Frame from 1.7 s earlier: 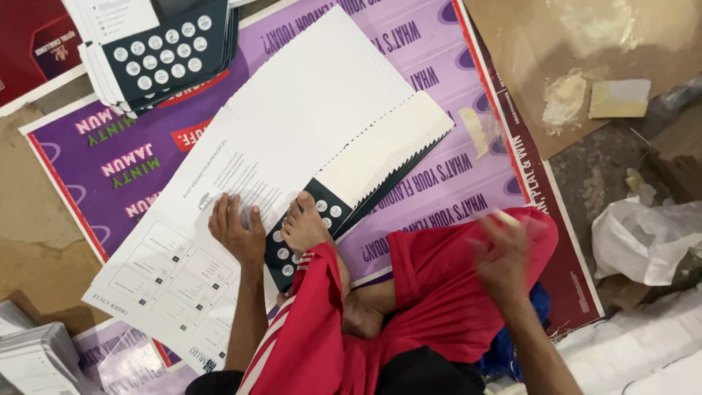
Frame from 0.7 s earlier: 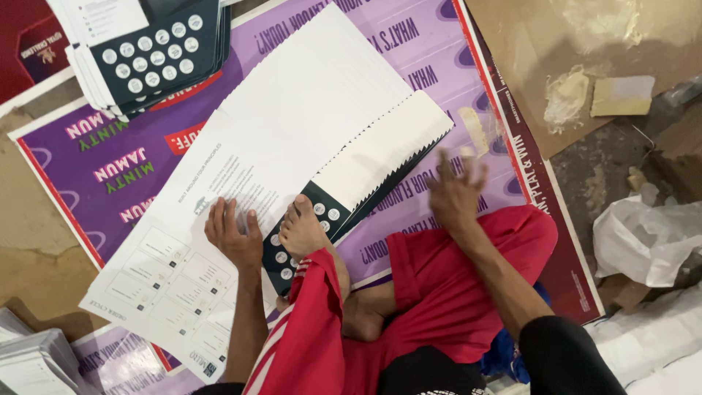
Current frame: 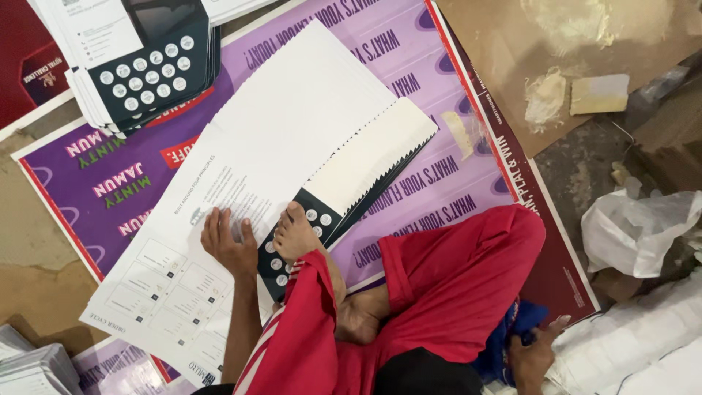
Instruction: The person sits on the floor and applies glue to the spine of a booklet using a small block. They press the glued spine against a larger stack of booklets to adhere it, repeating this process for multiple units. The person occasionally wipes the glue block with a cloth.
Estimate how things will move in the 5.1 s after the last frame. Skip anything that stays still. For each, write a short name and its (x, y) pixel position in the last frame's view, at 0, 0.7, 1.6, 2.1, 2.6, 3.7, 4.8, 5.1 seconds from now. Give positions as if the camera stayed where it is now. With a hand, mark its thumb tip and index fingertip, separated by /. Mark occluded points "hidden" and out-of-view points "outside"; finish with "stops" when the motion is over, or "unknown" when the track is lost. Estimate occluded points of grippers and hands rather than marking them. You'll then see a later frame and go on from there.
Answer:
blue and black cloth: (511, 335) (511, 331) (481, 260) (483, 275) (488, 276) (492, 243) (497, 245) (500, 244)
left hand: (245, 219)/(228, 211) (245, 221)/(227, 213) (286, 220)/(278, 208) (463, 252)/(465, 241) (459, 248)/(460, 236) (431, 249)/(422, 229) stops
right hand: (516, 334)/(570, 317) (526, 317)/(575, 302) (505, 262)/(565, 226) (498, 260)/(572, 195) (462, 266)/(512, 183) (414, 193)/(426, 163) (426, 171)/(447, 140) (434, 165)/(458, 133)

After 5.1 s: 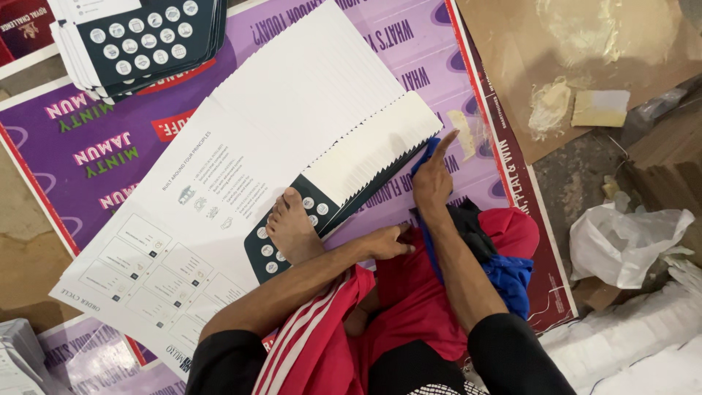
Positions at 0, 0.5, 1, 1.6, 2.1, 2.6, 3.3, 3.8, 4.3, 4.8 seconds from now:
blue and black cloth: (483, 250) (483, 249) (486, 250) (479, 258) (485, 260) (514, 278) stops
fanned stack of white booklets: (252, 184) (252, 184) (252, 184) (252, 184) (252, 184) (252, 184) (233, 176) (234, 166) (226, 153) (226, 159)
left hand: (413, 249)/(406, 224) (412, 250)/(409, 228) (412, 251)/(410, 228) (424, 219)/(435, 215) (444, 257)/(442, 261) (237, 227)/(231, 209) (260, 207)/(242, 193) (288, 201)/(283, 183) (287, 218)/(294, 168) (285, 170)/(275, 160)
right hand: (429, 164)/(458, 135) (427, 165)/(452, 139) (431, 161)/(455, 129) (449, 221)/(515, 205) (458, 273)/(516, 259) unknown

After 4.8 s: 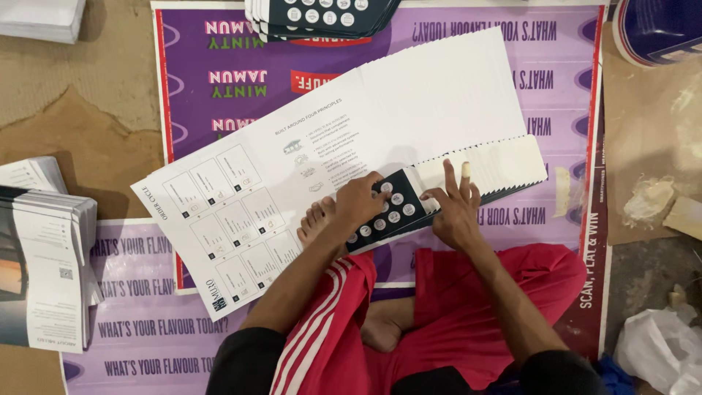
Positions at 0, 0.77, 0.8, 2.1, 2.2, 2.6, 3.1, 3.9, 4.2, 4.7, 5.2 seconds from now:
fanned stack of white booklets: (346, 167) (342, 164) (341, 164) (357, 164) stops
left hand: (390, 194)/(381, 181) (393, 202)/(385, 185) (394, 204)/(388, 183) (392, 184)/(372, 170) (392, 182)/(368, 172) (381, 200)/(380, 180) (386, 201)/(392, 183) (403, 188)/(394, 171) (378, 185)/(392, 180) (377, 198)/(399, 176) (410, 185)/(402, 174)
right hand: (446, 210)/(427, 197) (441, 220)/(435, 203) (438, 222)/(434, 204) (407, 211)/(443, 167) (403, 219)/(432, 174) (457, 229)/(468, 205) (439, 231)/(447, 214) (431, 232)/(449, 206) (448, 227)/(457, 210) (431, 231)/(439, 213) (447, 227)/(464, 205)

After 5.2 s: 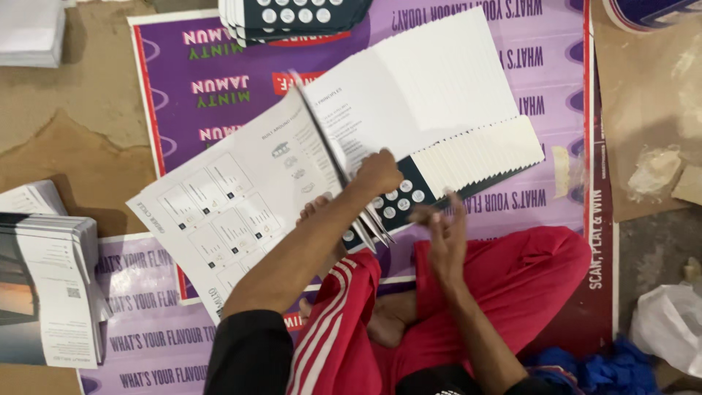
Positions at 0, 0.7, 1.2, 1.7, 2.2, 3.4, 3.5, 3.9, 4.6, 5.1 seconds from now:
left hand: (396, 175)/(387, 165) (387, 175)/(385, 165) (376, 178)/(384, 158) (383, 121)/(393, 101) (393, 172)/(389, 156) (393, 176)/(389, 173) (389, 177)/(384, 178) (390, 175)/(386, 174) (395, 172)/(394, 158) (403, 151)/(390, 117)
right hand: (432, 214)/(447, 190) (444, 208)/(454, 190) (434, 214)/(441, 194) (400, 215)/(413, 196) (449, 204)/(457, 187) (463, 204)/(477, 184) (459, 206)/(472, 185) (455, 205)/(466, 186) (454, 206)/(466, 187) (422, 199)/(423, 191)

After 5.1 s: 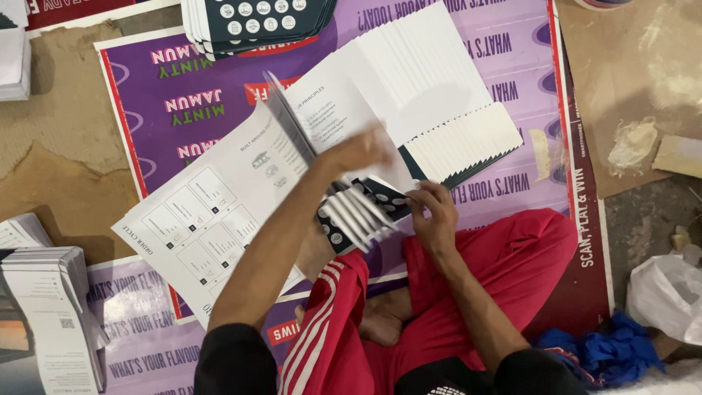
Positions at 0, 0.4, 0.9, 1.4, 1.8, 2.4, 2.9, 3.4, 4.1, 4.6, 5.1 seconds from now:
fanned stack of white booklets: (326, 160) (320, 163) (328, 161) (306, 169) (345, 169) (351, 163) (371, 150) (332, 171) (346, 174) (351, 168) (331, 166)
left hand: (390, 151)/(376, 119) (396, 170)/(379, 148) (380, 179)/(392, 151) (388, 124)/(388, 99) (318, 214)/(310, 202) (318, 216)/(312, 205) (344, 208)/(341, 195) (432, 157)/(445, 143) (313, 220)/(308, 208) (362, 210)/(346, 185) (394, 232)/(405, 196)
right hand: (411, 198)/(412, 191) (440, 197)/(455, 177) (436, 200)/(442, 180) (413, 192)/(436, 168) (448, 199)/(461, 182) (456, 199)/(467, 183) (473, 192)/(487, 173) (456, 186)/(459, 168) (465, 202)/(464, 184) (469, 194)/(470, 179) (439, 178)/(456, 158)

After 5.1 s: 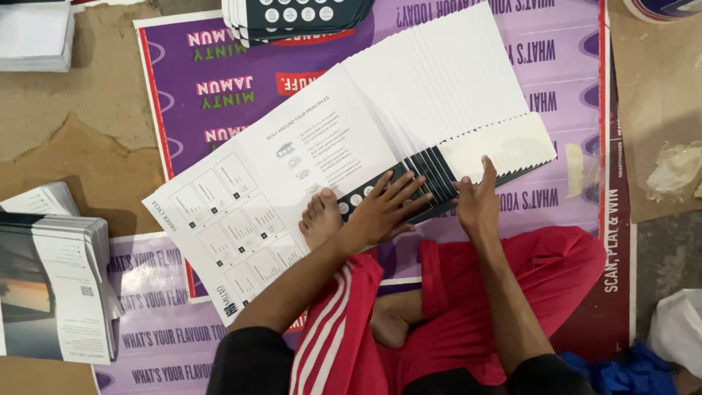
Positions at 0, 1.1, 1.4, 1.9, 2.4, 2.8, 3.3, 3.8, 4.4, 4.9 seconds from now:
left hand: (417, 230)/(431, 193) (431, 143)/(430, 133) (406, 176)/(401, 165) (405, 182)/(404, 168) (420, 174)/(414, 165) (415, 176)/(405, 159) (398, 178)/(409, 156) (438, 163)/(427, 144) (406, 140)/(412, 119) (423, 151)/(414, 144)
right hand: (467, 177)/(487, 157) (420, 203)/(471, 154) (473, 201)/(500, 183) (466, 205)/(477, 186) (451, 222)/(459, 196) (477, 201)/(501, 182) (457, 211)/(465, 191) (459, 212)/(483, 187) (450, 199)/(453, 186) (490, 197)/(506, 179)

